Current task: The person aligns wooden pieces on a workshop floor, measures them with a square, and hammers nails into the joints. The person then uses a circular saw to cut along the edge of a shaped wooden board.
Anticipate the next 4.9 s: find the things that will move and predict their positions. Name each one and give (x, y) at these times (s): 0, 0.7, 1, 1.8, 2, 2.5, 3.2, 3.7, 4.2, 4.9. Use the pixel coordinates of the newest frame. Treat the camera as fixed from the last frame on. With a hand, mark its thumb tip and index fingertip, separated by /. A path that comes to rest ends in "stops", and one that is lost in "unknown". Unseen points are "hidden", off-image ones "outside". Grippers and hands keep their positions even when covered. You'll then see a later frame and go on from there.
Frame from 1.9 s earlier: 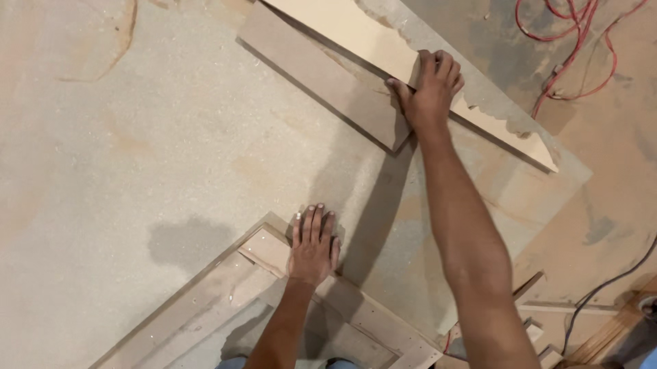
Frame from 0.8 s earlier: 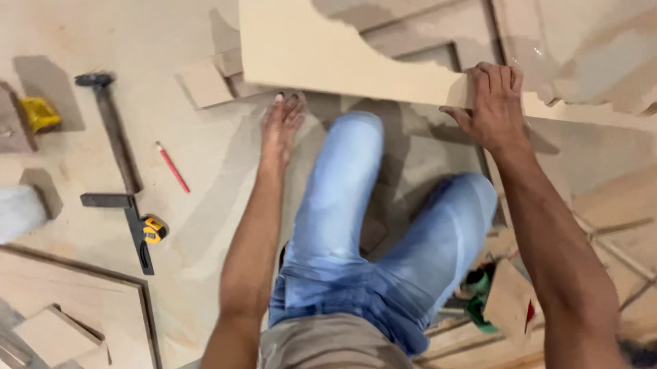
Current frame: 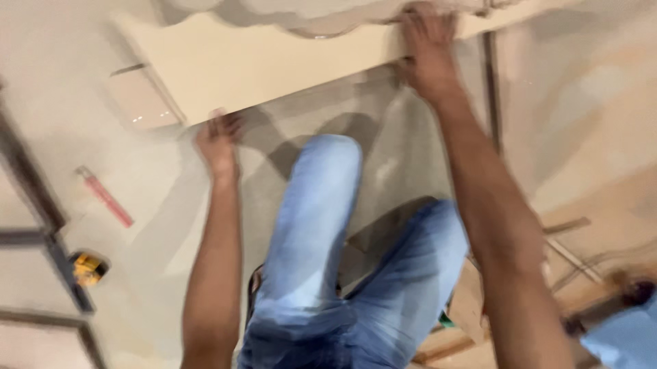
cream scalloped wooden board: (318, 57) (311, 70) (316, 64) (324, 74) (326, 68) (335, 66) (335, 63) (341, 66) (328, 70) (334, 66)
left hand: (218, 112)/(228, 113) (210, 111)/(222, 112) (205, 110)/(217, 110) (201, 112)/(215, 113) (202, 111)/(216, 112) (213, 110)/(226, 113) (239, 102)/(247, 104) (243, 105)/(251, 106) (239, 108)/(243, 105) (372, 92)/(365, 71)
right hand: (394, 67)/(402, 18) (394, 77)/(418, 30) (469, 66)/(477, 30) (459, 90)/(474, 54) (458, 88)/(472, 54) (462, 86)/(475, 56) (464, 87)/(473, 54) (465, 86)/(478, 52) (461, 92)/(478, 57) (450, 141)/(470, 123)

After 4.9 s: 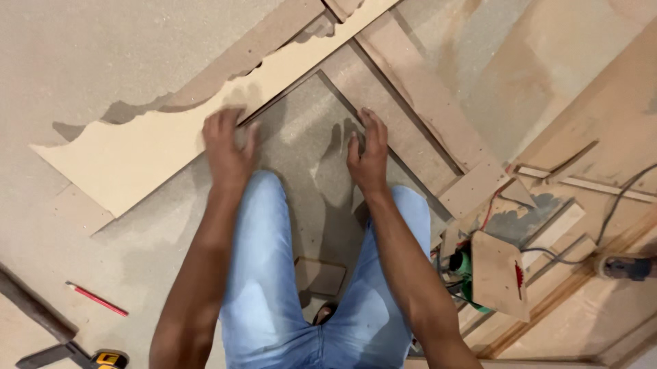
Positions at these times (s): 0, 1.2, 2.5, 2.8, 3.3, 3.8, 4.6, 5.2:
cream scalloped wooden board: (205, 123) (438, 220) (426, 171) (423, 171) (417, 160) (417, 160) (427, 169) (419, 165)
green circular saw with wooden base plate: (491, 275) (491, 275) outside outside (520, 317) (517, 313) (495, 301) (478, 297)
left hand: (255, 128)/(238, 113) (419, 231)/(472, 215) (433, 207)/(467, 189) (437, 209)/(467, 188) (436, 203)/(468, 185) (437, 204)/(468, 186) (437, 205)/(471, 189) (432, 201)/(467, 183)
right hand: (357, 138)/(362, 114) (457, 350)/(461, 342) outside outside (529, 327)/(518, 319) (532, 320)/(520, 315) (516, 327)/(505, 318) (475, 327)/(477, 315)

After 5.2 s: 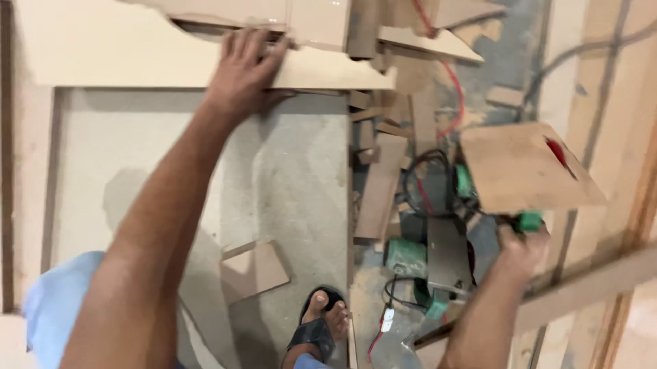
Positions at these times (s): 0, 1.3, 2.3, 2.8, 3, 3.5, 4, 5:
cream scalloped wooden board: (200, 64) (314, 193) (371, 108) (328, 96) (342, 99) (349, 112) (350, 94) (349, 63)
green circular saw with wooden base plate: (518, 174) (529, 173) (529, 173) (529, 173) (529, 173) (513, 155) (446, 156) (420, 78)
left hand: (290, 97)/(287, 38) (277, 150)/(292, 137) (301, 49)/(295, 12) (331, 134)/(321, 99) (335, 123)/(332, 91) (338, 113)/(339, 84) (339, 111)/(337, 78) (343, 115)/(338, 78)
right hand: (546, 214)/(537, 198) (290, 298)/(332, 268) (335, 226)/(360, 217) (463, 228)/(476, 223) (557, 233)/(544, 217) (561, 181)/(554, 165) (501, 136)/(498, 137) (430, 90)/(431, 98)

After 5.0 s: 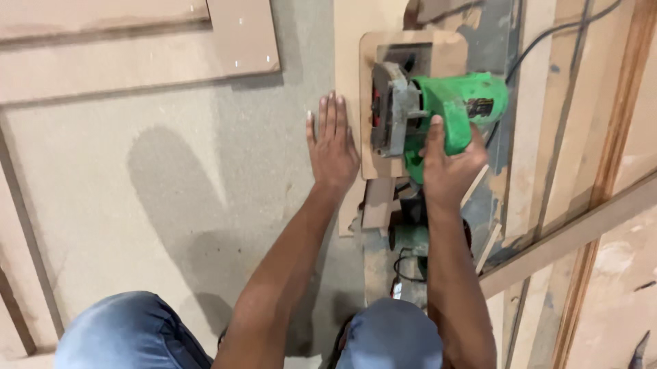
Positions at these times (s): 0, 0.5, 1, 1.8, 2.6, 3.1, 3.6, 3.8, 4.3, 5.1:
cream scalloped wooden board: (349, 82) (349, 56) (349, 63) (346, 86) (179, 141) (75, 175) (51, 188) (50, 187) (54, 206) (60, 173)
green circular saw with wooden base plate: (426, 108) outside outside (503, 113) (489, 122) stops
left hand: (347, 131)/(340, 98) (345, 134)/(339, 99) (347, 131)/(338, 100) (374, 158)/(350, 109) (25, 310)/outside (35, 345)/(11, 358) (71, 321)/(13, 346) (73, 315)/(12, 340) (61, 326)/(18, 333) (72, 324)/(16, 352)
right hand: (436, 119)/(436, 123) outside outside (498, 150)/(485, 138) unknown

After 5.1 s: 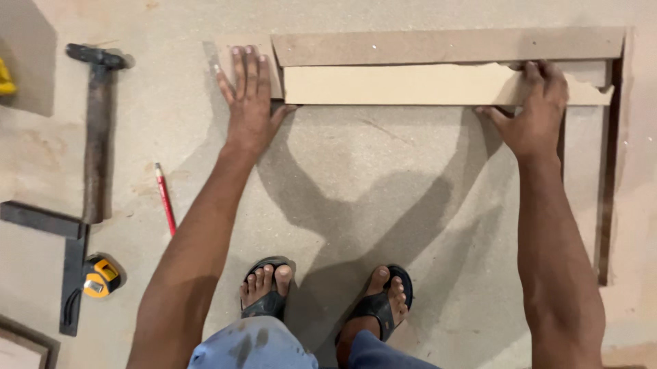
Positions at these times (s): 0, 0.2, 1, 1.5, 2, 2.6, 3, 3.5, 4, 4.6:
cream scalloped wooden board: (436, 85) (429, 83) (428, 82) (461, 143) outside (506, 335) (490, 330) (521, 368) outside hidden
small square wood block: (398, 338) (398, 338) (398, 338) (398, 338) (398, 338) (439, 280) (452, 261) (445, 243) stops
left hand: (292, 111)/(260, 54) (292, 112)/(260, 55) (289, 110)/(259, 55) (338, 150)/(314, 111) (430, 336)/(456, 331) (431, 301)/(459, 281) (447, 295)/(476, 285) outside outside/(496, 368) (469, 359)/(495, 355)
right hand: (475, 111)/(530, 60) (482, 106)/(527, 58) (485, 109)/(522, 61) (514, 204)/(575, 190) outside outside outside outside outside outside

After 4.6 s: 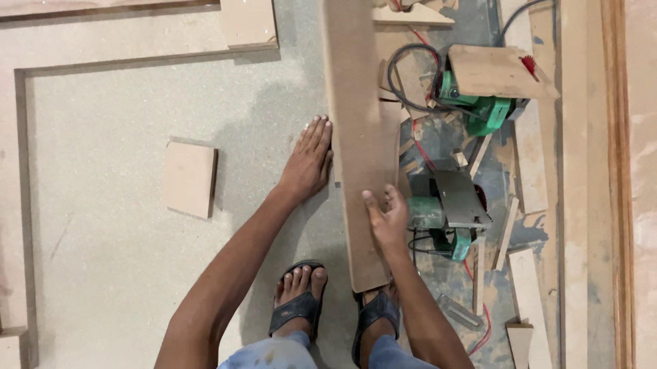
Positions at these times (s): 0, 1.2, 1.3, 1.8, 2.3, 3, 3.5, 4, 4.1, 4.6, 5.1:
long brown plank: (357, 123) (334, 115) (332, 107) (332, 101) (335, 110) (335, 102) (330, 101) (323, 68) (326, 59) (326, 8) outside
left hand: (327, 154)/(324, 124) (316, 124)/(300, 128) (317, 126)/(301, 129) (315, 123)/(301, 128) (316, 120)/(303, 125) (318, 122)/(303, 127) (317, 121)/(293, 110) (325, 48)/outside (326, 46)/(312, 5) (329, 44)/outside (320, 48)/outside
right hand: (363, 194)/(377, 185) (335, 191)/(353, 173) (337, 192)/(353, 174) (340, 187)/(352, 172) (343, 184)/(353, 169) (345, 185)/(355, 171) (341, 186)/(346, 179) (342, 198)/(368, 188) (343, 200)/(371, 189) (347, 207)/(376, 185) (360, 158)/(361, 156)

